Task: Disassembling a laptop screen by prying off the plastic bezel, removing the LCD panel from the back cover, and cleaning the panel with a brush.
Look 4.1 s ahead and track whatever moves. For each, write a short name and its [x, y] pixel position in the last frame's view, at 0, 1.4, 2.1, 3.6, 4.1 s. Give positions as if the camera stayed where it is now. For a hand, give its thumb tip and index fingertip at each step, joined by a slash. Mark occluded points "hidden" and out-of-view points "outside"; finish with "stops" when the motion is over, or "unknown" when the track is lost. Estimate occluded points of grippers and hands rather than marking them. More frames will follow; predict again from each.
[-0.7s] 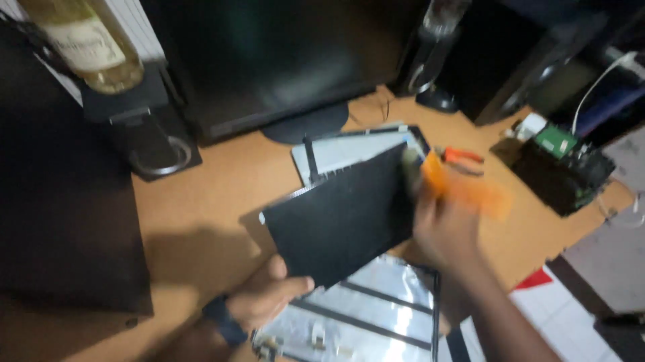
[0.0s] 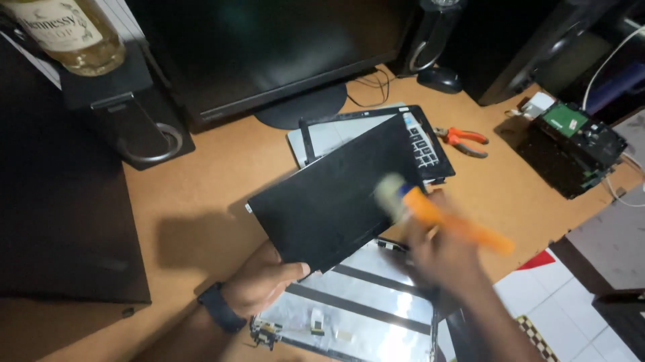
orange-handled brush: [438, 215] [422, 195] [366, 235] [424, 231] [419, 216]
left hand: [309, 267]/[321, 223] [311, 271]/[321, 227] [311, 268]/[308, 257] [304, 258]/[316, 228] [299, 241]/[310, 232]
right hand: [414, 228]/[413, 224] [401, 204]/[401, 199] [342, 244]/[362, 218] [389, 243]/[395, 233] [393, 229]/[388, 219]

